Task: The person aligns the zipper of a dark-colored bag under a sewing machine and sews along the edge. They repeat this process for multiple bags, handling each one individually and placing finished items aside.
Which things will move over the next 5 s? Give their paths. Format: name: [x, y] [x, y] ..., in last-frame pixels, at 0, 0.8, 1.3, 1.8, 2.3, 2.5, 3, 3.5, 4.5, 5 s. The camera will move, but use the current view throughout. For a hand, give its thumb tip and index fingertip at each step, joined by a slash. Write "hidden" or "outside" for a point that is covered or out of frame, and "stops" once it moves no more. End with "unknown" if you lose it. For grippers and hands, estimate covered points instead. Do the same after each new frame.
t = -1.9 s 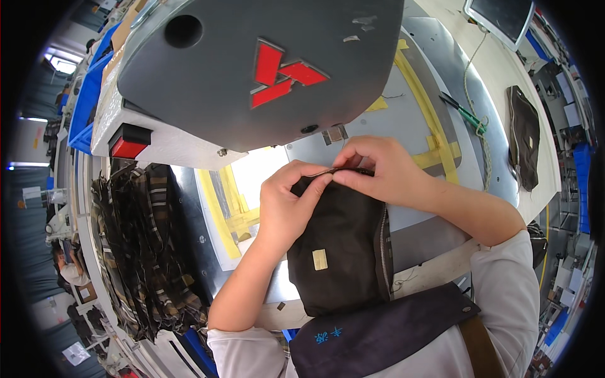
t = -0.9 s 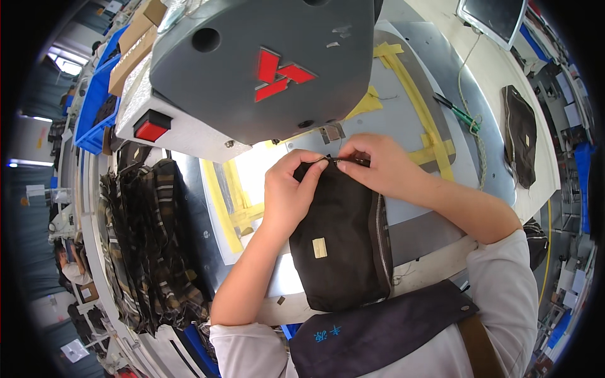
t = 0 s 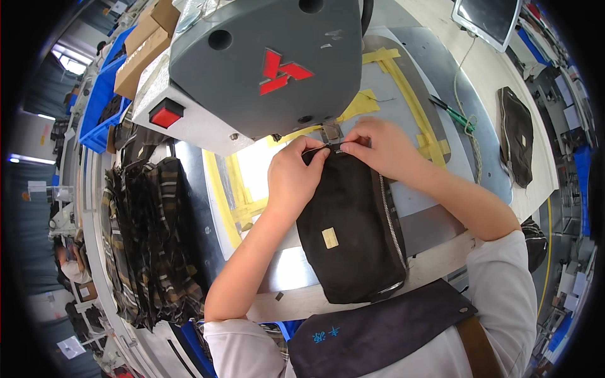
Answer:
dark zippered bag with pale label: [351, 226] [350, 210] [350, 211] [348, 212] [348, 211] [348, 210] [349, 211] [351, 210] [345, 209] [343, 212]
left hand: [324, 152]/[316, 151] [318, 134]/[316, 122] [320, 136]/[317, 125] [319, 133]/[313, 126] [327, 165]/[323, 143] [328, 168]/[322, 143] [329, 172]/[324, 144] [328, 169]/[324, 142] [323, 168]/[322, 145] [323, 171]/[324, 146]
right hand: [346, 149]/[351, 146] [345, 128]/[340, 124] [352, 145]/[335, 135] [349, 154]/[333, 137] [347, 151]/[334, 137] [350, 137]/[345, 127] [345, 130]/[345, 124] [341, 135]/[340, 127] [343, 133]/[339, 130] [350, 147]/[338, 136]

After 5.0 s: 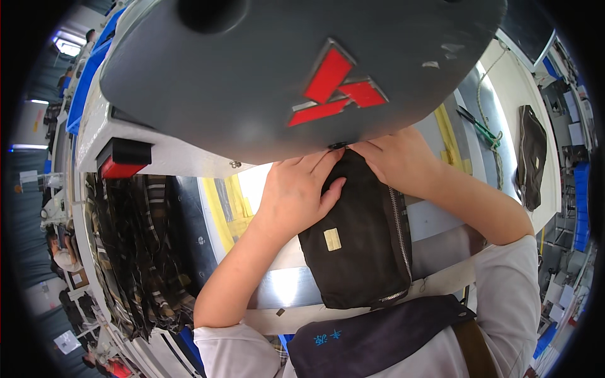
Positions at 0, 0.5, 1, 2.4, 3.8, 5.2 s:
dark zippered bag with pale label: [355, 230] [354, 229] [354, 229] [352, 221] [358, 225] [341, 228]
left hand: [335, 181]/[338, 152] [330, 182]/[335, 152] [330, 182]/[335, 149] [329, 170]/[323, 143] [331, 178]/[333, 148] [318, 174]/[313, 152]
right hand: [368, 156]/[357, 142] [372, 165]/[355, 142] [375, 166]/[354, 142] [372, 153]/[353, 132] [379, 162]/[356, 139] [365, 159]/[350, 143]

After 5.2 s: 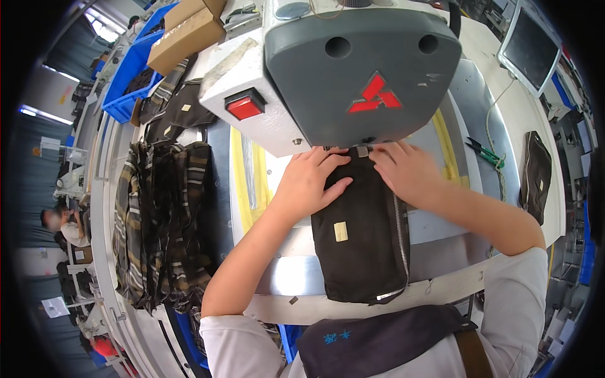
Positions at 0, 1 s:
dark zippered bag with pale label: [361, 227] [366, 277]
left hand: [346, 178]/[344, 158] [375, 229]/[376, 216]
right hand: [387, 169]/[375, 154] [492, 153]/[486, 141]

